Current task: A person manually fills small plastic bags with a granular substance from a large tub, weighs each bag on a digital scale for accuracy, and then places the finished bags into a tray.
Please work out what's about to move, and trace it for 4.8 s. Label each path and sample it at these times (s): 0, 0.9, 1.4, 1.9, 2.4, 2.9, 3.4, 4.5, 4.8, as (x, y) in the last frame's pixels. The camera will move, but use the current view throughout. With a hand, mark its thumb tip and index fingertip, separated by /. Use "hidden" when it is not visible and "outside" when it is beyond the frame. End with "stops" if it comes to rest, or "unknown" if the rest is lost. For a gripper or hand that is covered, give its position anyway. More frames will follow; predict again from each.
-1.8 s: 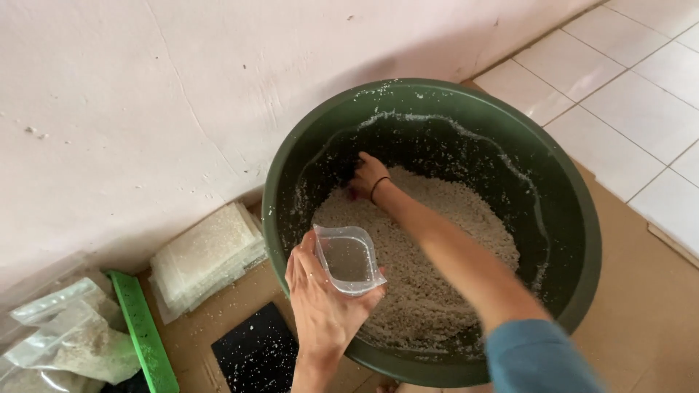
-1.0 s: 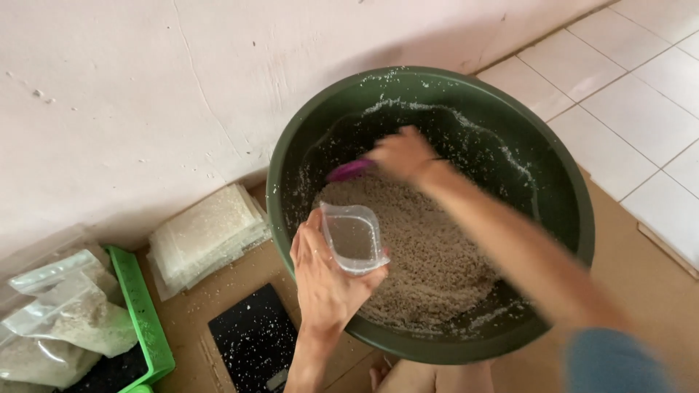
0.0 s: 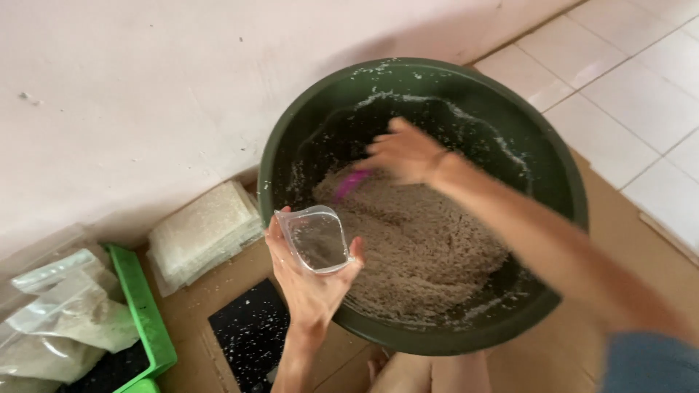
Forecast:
small clear plastic bag: (316, 240) (320, 238) (323, 238) (332, 237) (332, 238) (334, 238) (337, 239) (319, 241) (314, 239)
pink plastic scoop: (351, 184) (448, 238) (321, 203) (441, 227) (332, 182) (448, 199) (366, 159) (353, 219) (349, 239)
left hand: (360, 240)/(284, 213) (358, 242)/(286, 212) (360, 245)/(289, 215) (369, 253)/(297, 211) (368, 248)/(300, 213) (368, 255)/(299, 212) (370, 255)/(300, 209) (360, 248)/(292, 213) (357, 242)/(285, 213)
right hand: (388, 182)/(354, 167) (473, 205)/(484, 205) (329, 206)/(331, 199) (474, 227)/(472, 215) (347, 189)/(350, 181) (473, 193)/(464, 186) (380, 156)/(383, 151) (322, 217)/(323, 215) (358, 239)/(352, 232)

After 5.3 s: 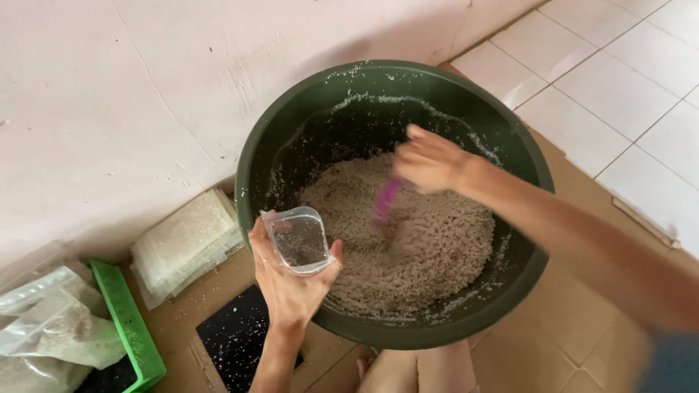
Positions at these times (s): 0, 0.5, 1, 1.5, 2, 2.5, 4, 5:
small clear plastic bag: (299, 240) (297, 240) (308, 241) (353, 235) (346, 233) (347, 241) (345, 230) (341, 229)
pink plastic scoop: (387, 200) (402, 215) (421, 234) (422, 207) (415, 199) (377, 198) (361, 210) (414, 150)
left hand: (339, 244)/(266, 214) (337, 243)/(264, 212) (352, 255)/(280, 214) (382, 265)/(328, 211) (377, 260)/(320, 217) (393, 267)/(317, 215) (378, 252)/(316, 215) (374, 252)/(313, 216)
right hand: (422, 188)/(420, 177) (328, 209)/(334, 210) (437, 203)/(451, 205) (448, 207)/(462, 210) (457, 196)/(463, 215) (434, 201)/(435, 219) (408, 224)/(419, 219) (458, 168)/(460, 172)

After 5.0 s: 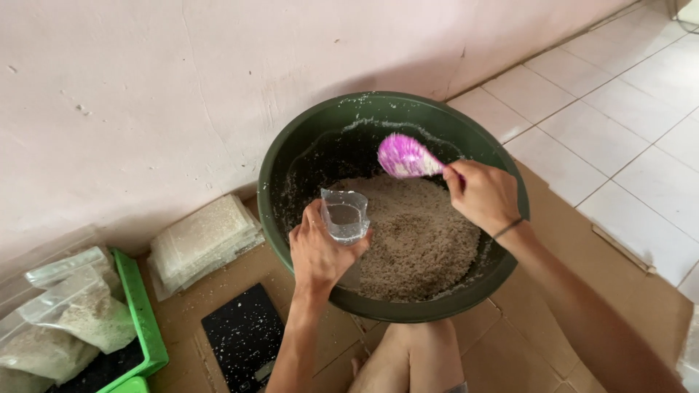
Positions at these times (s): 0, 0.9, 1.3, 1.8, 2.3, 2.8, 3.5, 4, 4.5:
pink plastic scoop: (408, 158) (428, 219) (410, 185) (370, 193) (367, 195) (367, 195) (367, 192) (364, 195) (362, 198)
right hand: (445, 174)/(447, 178) (449, 213)/(461, 221) (451, 184)/(454, 205) (415, 194)/(419, 213) (408, 197)/(420, 206) (407, 198)/(423, 206) (406, 202)/(417, 204) (403, 203)/(411, 203) (399, 207)/(404, 201)

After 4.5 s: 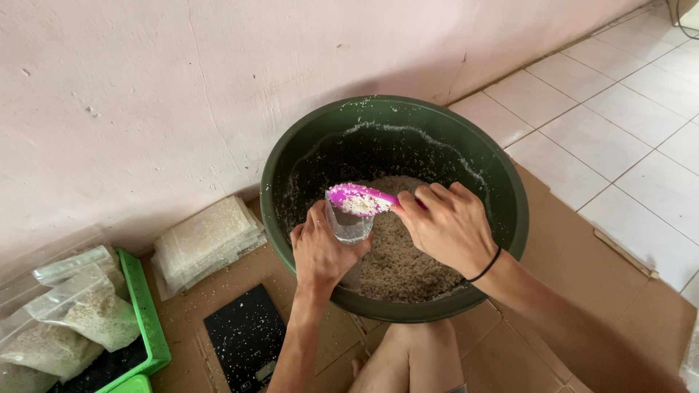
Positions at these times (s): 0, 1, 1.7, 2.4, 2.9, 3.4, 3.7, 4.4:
pink plastic scoop: (363, 199) (433, 205) (422, 216) (375, 192) (372, 195) stops
right hand: (399, 207)/(404, 202) (458, 206)/(466, 205) (452, 208)/(461, 224) (416, 193)/(418, 212) (412, 200)/(416, 208) stops

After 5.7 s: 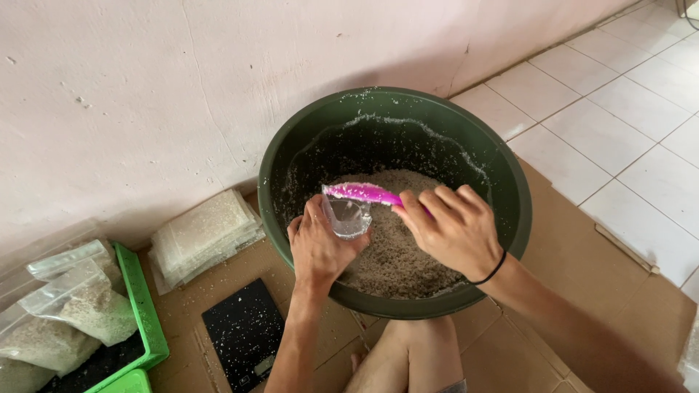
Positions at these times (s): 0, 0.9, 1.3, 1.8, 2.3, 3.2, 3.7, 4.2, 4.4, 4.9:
pink plastic scoop: (364, 193) (430, 223) (412, 210) (385, 175) (373, 191) (370, 193) (367, 192) (365, 198) (384, 171) (433, 199)
right hand: (400, 212)/(407, 202) (444, 212)/(461, 217) (443, 206)/(447, 220) (427, 183)/(425, 202) (411, 197)/(417, 206) (410, 203)/(414, 201) (404, 206)/(410, 201) (402, 213)/(409, 204) (425, 186)/(429, 187) (457, 195)/(466, 199)

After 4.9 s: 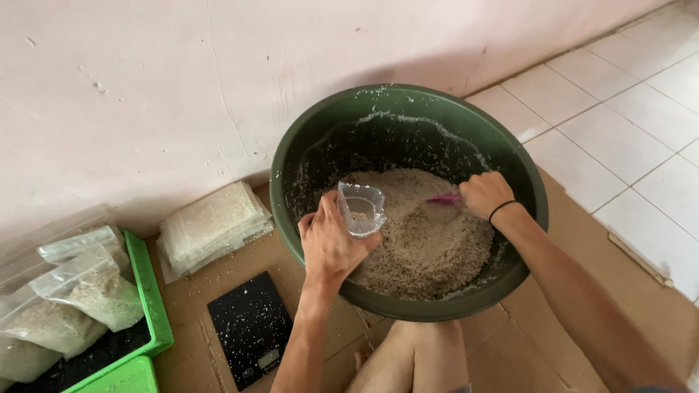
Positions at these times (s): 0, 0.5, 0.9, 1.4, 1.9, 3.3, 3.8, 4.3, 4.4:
pink plastic scoop: (444, 200) (443, 228) (433, 185) (391, 183) (385, 189) (379, 194) (444, 180) (439, 217) (439, 227)
right hand: (469, 198)/(478, 202) (460, 216)/(479, 224) (469, 186)/(470, 205) (433, 190)/(434, 209) (424, 199)/(430, 203) (416, 214)/(422, 203) (465, 185)/(475, 190) (460, 210)/(473, 215) (459, 215)/(476, 221)

